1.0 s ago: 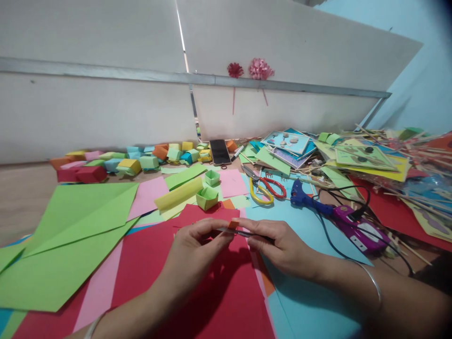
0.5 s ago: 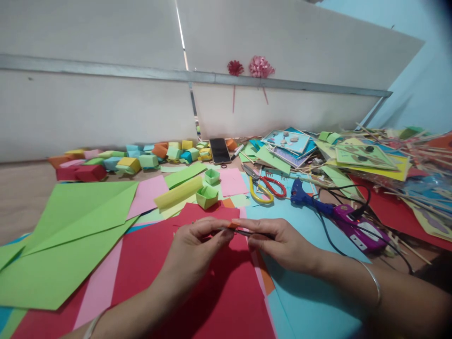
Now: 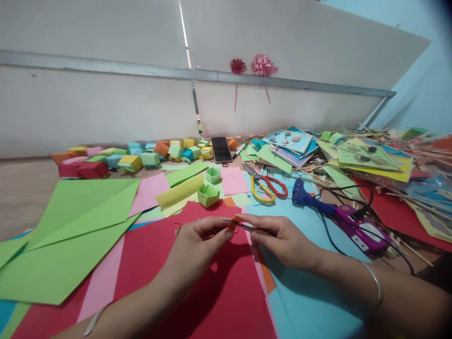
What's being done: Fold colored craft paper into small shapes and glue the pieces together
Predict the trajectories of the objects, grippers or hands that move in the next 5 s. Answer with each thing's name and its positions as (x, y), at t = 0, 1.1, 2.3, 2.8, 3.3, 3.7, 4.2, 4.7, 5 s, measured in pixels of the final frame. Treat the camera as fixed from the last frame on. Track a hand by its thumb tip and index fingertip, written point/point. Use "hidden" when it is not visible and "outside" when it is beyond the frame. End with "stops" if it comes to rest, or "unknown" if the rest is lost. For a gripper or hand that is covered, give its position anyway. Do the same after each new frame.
small orange paper strip: (234, 222) (236, 220) (236, 224) (233, 225) (244, 237) (244, 245) (250, 250) (246, 229) (241, 225)
metal craft knife: (257, 229) (257, 231) (258, 232) (258, 226) (265, 243) (267, 244) (273, 243) (266, 233) (252, 237)
left hand: (237, 229)/(236, 227) (238, 228)/(237, 227) (240, 232)/(239, 232) (242, 229)/(240, 234) (247, 242)/(249, 244) (259, 249)/(242, 249) (258, 254)/(251, 254) (245, 233)/(239, 236) (240, 228)/(236, 231)
right hand: (251, 236)/(232, 216) (251, 239)/(232, 219) (258, 235)/(234, 222) (256, 233)/(234, 222) (249, 236)/(243, 240) (248, 241)/(249, 249) (254, 236)/(259, 251) (252, 236)/(247, 230) (248, 238)/(249, 227)

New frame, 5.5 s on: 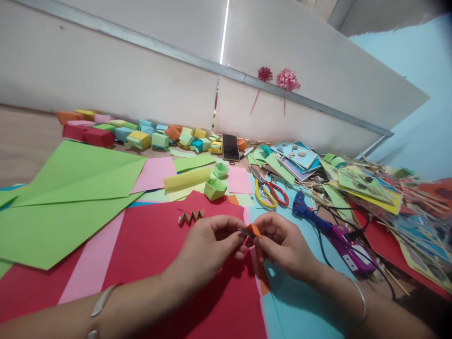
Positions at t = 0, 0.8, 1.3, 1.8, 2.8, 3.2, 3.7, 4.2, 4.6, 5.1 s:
small orange paper strip: (254, 231) (249, 238) (247, 232) (252, 246) (253, 240) (244, 223) (247, 228) (248, 236) (247, 237) (254, 234)
metal craft knife: (261, 239) (271, 239) (274, 244) (276, 248) (276, 239) (269, 237) (302, 231) stops
left hand: (251, 233)/(247, 236) (252, 235)/(249, 234) (255, 235)/(247, 241) (258, 250)/(254, 254) (262, 245)/(250, 244) (251, 231)/(233, 227) (245, 234)/(240, 236) (246, 237)/(242, 232) (246, 238)/(242, 231) (251, 236)/(246, 236)
right hand: (251, 240)/(254, 233) (255, 235)/(246, 232) (258, 237)/(247, 234) (255, 239)/(256, 249) (258, 237)/(255, 245) (260, 238)/(255, 230) (259, 236)/(253, 228) (253, 242)/(251, 241) (255, 240)/(251, 241) (259, 237)/(254, 237)

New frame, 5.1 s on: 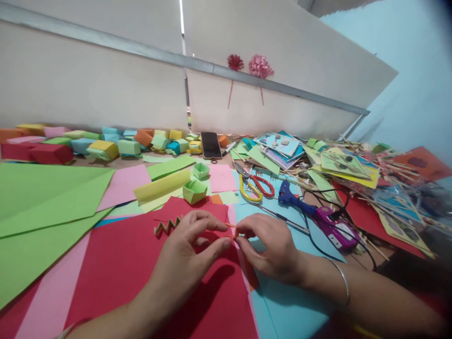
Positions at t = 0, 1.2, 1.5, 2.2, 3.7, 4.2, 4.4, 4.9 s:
small orange paper strip: (234, 233) (222, 220) (224, 223) (230, 224) (230, 232) stops
metal craft knife: (285, 219) (265, 207) (251, 235) (244, 234) (250, 231) (249, 231) (249, 229) (252, 228)
left hand: (230, 236)/(227, 236) (226, 224)/(218, 233) (226, 231)/(222, 234) (227, 232)/(227, 239) (227, 233)/(230, 241) (227, 233)/(228, 242) (228, 233)/(230, 240) (228, 234)/(233, 241)
right hand: (239, 235)/(235, 236) (266, 214)/(262, 217) (242, 225)/(249, 241) (235, 231)/(227, 239) (242, 232)/(228, 226) (242, 232)/(226, 225) (243, 232)/(227, 224) (245, 228)/(227, 224)

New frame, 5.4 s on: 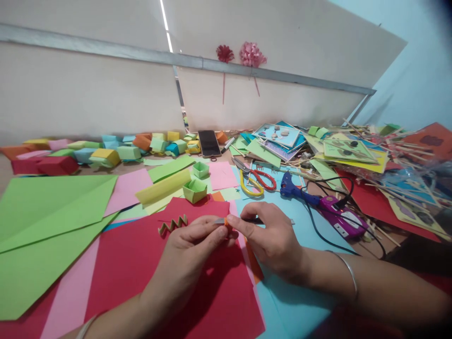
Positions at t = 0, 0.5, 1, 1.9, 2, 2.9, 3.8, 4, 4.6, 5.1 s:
metal craft knife: (251, 221) (250, 226) (252, 223) (253, 238) (256, 238) (247, 235) (250, 233) stops
left hand: (229, 228)/(234, 235) (229, 230)/(232, 238) (231, 232)/(233, 238) (230, 230)/(227, 232) (232, 233)/(230, 235) (224, 220)/(221, 227) (230, 227)/(228, 230) stops
right hand: (242, 225)/(228, 222) (234, 234)/(224, 221) (242, 230)/(226, 220) (235, 238)/(236, 235) (237, 234)/(241, 235) (237, 226)/(224, 215) (238, 227)/(225, 224) stops

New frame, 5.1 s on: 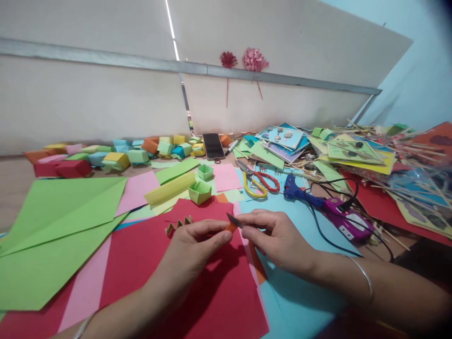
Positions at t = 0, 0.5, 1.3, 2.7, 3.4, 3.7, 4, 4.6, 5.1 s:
small orange paper strip: (231, 228) (232, 228) (235, 230) (227, 221) (233, 233) (239, 240) (244, 243) (238, 238) (234, 231)
metal craft knife: (254, 231) (255, 228) (259, 224) (263, 213) (273, 219) stops
left hand: (236, 231)/(232, 230) (237, 232)/(233, 229) (242, 234)/(242, 237) (233, 223)/(226, 207) (238, 235)/(224, 234) (244, 236)/(243, 261) (253, 248)/(252, 270) (250, 250)/(242, 258) (245, 241)/(239, 246)
right hand: (242, 230)/(227, 222) (242, 229)/(228, 222) (245, 225)/(229, 221) (262, 201)/(252, 196) (240, 230)/(236, 233) (244, 231)/(239, 238) (260, 226)/(249, 219) (304, 203)/(303, 186) (326, 188)/(314, 187)

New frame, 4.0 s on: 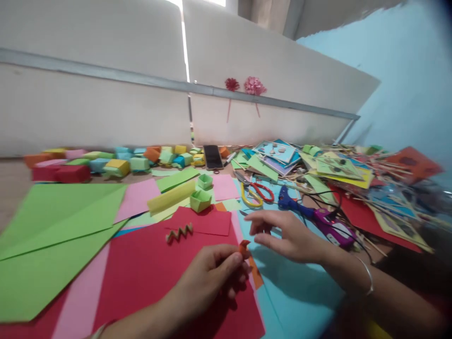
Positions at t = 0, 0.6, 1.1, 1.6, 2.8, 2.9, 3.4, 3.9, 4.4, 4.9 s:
small orange paper strip: (244, 248) (239, 243) (235, 236) (233, 234) (226, 225) (223, 223) (232, 229) (237, 235) (242, 241) (221, 222)
blue hot glue gun: (290, 202) (290, 202) (290, 202) (290, 201) (301, 157) (279, 178) (275, 203) (264, 215) (262, 221) (273, 226)
left hand: (252, 251)/(250, 274) (250, 253)/(241, 262) (246, 244)/(239, 251) (247, 244)/(238, 253) (232, 230)/(227, 234) (229, 224)/(226, 230) (234, 233)/(239, 239) (240, 242)/(235, 241) (234, 243)/(239, 248) (226, 230)/(216, 232)
right hand: (258, 232)/(248, 226) (296, 213)/(295, 197) (315, 199)/(305, 198) (304, 204)/(295, 202) (305, 169)/(299, 174) (283, 194)/(274, 193) (254, 229)/(257, 217) (248, 234)/(253, 231) (245, 244)/(249, 238) (260, 233)/(275, 239)

